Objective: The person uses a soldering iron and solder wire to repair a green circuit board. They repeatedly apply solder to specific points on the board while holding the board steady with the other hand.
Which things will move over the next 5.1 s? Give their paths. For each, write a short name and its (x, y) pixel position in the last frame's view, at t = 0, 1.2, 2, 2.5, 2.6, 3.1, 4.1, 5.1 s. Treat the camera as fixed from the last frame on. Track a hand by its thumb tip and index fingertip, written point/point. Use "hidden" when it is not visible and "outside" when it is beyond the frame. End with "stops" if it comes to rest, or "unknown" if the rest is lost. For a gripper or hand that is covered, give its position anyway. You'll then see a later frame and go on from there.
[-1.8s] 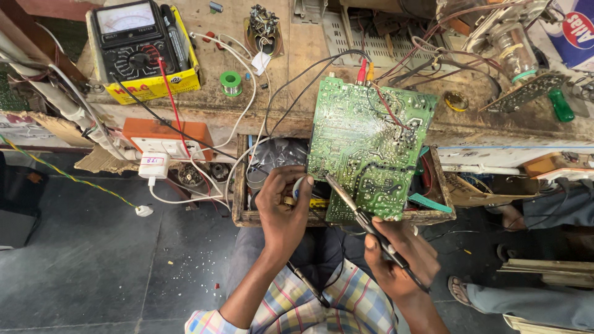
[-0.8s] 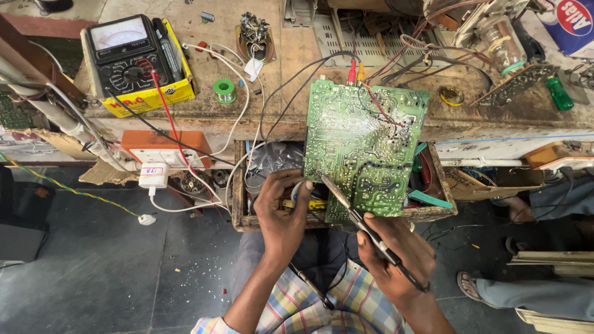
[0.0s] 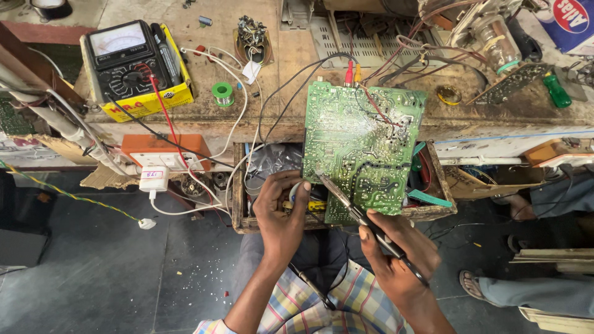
black-handled soldering iron: (367, 223) (368, 226) (360, 228) (366, 222) (366, 221) (330, 261) (377, 225) (373, 226)
small white wire spool with blue label: (296, 194) (294, 192) (293, 191) (295, 185) (285, 188) (171, 288) (297, 182) (299, 181)
left hand: (306, 184)/(302, 181) (302, 184)/(302, 181) (302, 183)/(300, 179) (306, 177)/(300, 171) (296, 182)/(288, 173) (177, 280)/(175, 273) (308, 176)/(306, 172) (309, 174)/(308, 172)
right hand: (363, 228)/(372, 211) (360, 226)/(370, 210) (353, 232)/(363, 213) (363, 229)/(373, 213) (363, 231)/(373, 215) (343, 283)/(346, 252) (379, 231)/(388, 219) (369, 230)/(377, 215)

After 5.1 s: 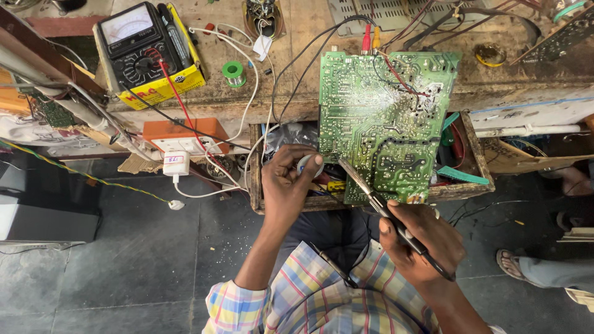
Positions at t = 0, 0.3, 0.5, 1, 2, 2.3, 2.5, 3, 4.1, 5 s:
black-handled soldering iron: (388, 214) (386, 214) (385, 213) (382, 214) (384, 212) (383, 216) (383, 214) (381, 215) (382, 213) (363, 237)
small white wire spool with blue label: (309, 166) (309, 167) (309, 167) (310, 169) (309, 168) (309, 170) (309, 169) (309, 169) (307, 169) (211, 251)
left hand: (319, 159)/(319, 156) (319, 159)/(319, 156) (318, 160)/(318, 156) (319, 162)/(319, 158) (318, 161)/(319, 159) (316, 162)/(318, 158) (317, 161)/(319, 158) (317, 161)/(318, 157) (315, 162)/(315, 155) (216, 254)/(215, 250)
right hand: (383, 219)/(392, 202) (380, 216)/(390, 201) (379, 217)/(389, 200) (373, 219)/(383, 199) (376, 216)/(387, 196) (374, 219)/(384, 198) (376, 219)/(386, 198) (375, 221)/(384, 199) (375, 220)/(385, 199) (375, 255)/(381, 228)

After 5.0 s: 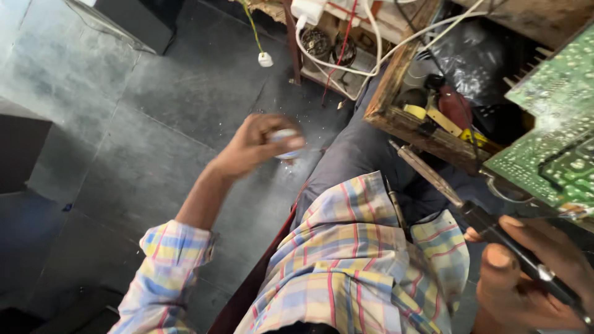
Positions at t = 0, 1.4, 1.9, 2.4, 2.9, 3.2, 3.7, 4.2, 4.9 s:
black-handled soldering iron: (484, 225) outside outside outside outside outside outside outside outside
small white wire spool with blue label: (285, 144) outside outside outside outside (496, 134) stops
left hand: (289, 150)/(288, 146) outside outside outside outside (497, 122)/(487, 123) (499, 118)/(483, 126) (498, 114)/(483, 123) (496, 113)/(481, 124)
right hand: (493, 251)/(515, 227) outside outside outside outside outside outside outside outside

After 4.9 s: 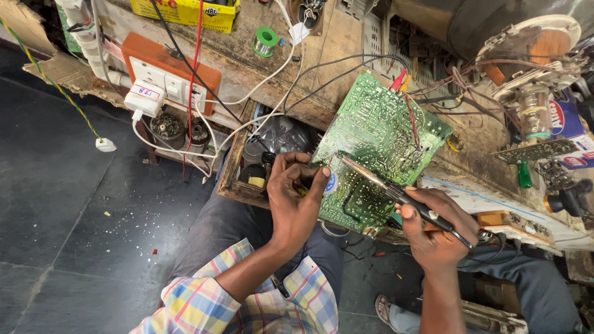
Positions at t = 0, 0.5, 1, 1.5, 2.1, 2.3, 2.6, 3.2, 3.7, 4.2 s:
black-handled soldering iron: (402, 197) (400, 195) (405, 193) (406, 189) (407, 189) (407, 189) (407, 190) (407, 191) (423, 183) hidden
small white wire spool with blue label: (329, 182) (328, 182) (330, 183) (330, 183) (330, 182) (331, 183) (331, 183) (329, 183) (271, 184) (137, 186)
left hand: (326, 170)/(319, 178) (326, 171)/(320, 178) (328, 174)/(322, 180) (328, 175)/(323, 178) (329, 174)/(322, 179) (329, 174)/(323, 177) (329, 174)/(323, 176) (329, 173)/(323, 174) (260, 173)/(259, 171) (131, 182)/(129, 182)
right hand: (407, 203)/(414, 188) (405, 199)/(413, 186) (406, 196)/(412, 182) (402, 191)/(410, 176) (405, 192)/(411, 177) (405, 193)/(411, 177) (404, 194)/(411, 178) (404, 196)/(409, 180) (404, 202)/(413, 190) unknown

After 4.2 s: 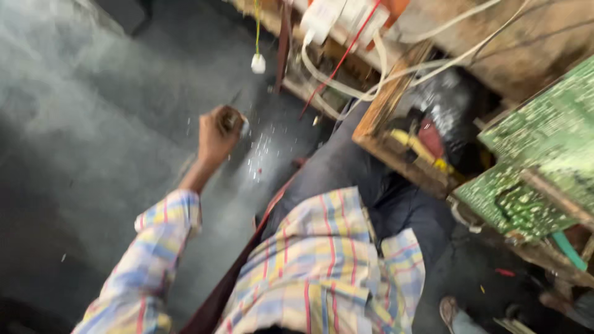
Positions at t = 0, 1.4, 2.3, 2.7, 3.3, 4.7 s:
black-handled soldering iron: hidden (579, 204) (589, 197) (589, 195) (586, 194) (580, 200)
small white wire spool with blue label: (241, 125) (461, 162) stops
left hand: (238, 121)/(235, 120) (462, 150)/(454, 150) stops

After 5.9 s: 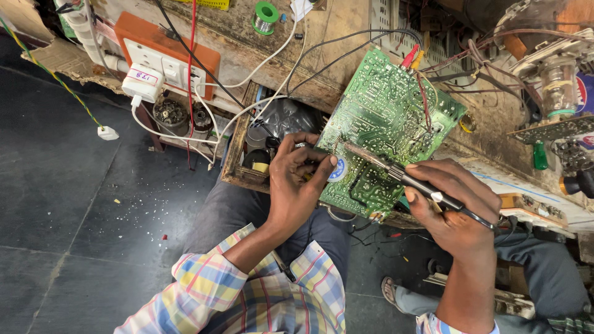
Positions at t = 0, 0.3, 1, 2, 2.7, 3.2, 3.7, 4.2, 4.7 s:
black-handled soldering iron: (412, 182) (410, 182) (411, 184) (412, 180) (460, 233) (517, 285) (542, 305) (546, 307) (543, 289)
small white wire spool with blue label: (337, 168) (337, 167) (336, 167) (307, 177) (208, 195) (443, 185) (452, 169) (459, 156) (465, 144)
left hand: (333, 159)/(331, 160) (332, 158)/(330, 160) (332, 158)/(330, 160) (295, 171)/(292, 163) (207, 187)/(204, 185) (449, 170)/(442, 169) (431, 125)/(419, 125) (430, 124)/(417, 122) (469, 153)/(457, 146)
right hand: (407, 184)/(415, 169) (404, 185)/(411, 166) (404, 186)/(411, 169) (392, 196)/(399, 179) (474, 250)/(473, 235) (537, 312)/(529, 298) (560, 322)/(547, 310) (561, 324)/(551, 309) (540, 300)/(532, 284)

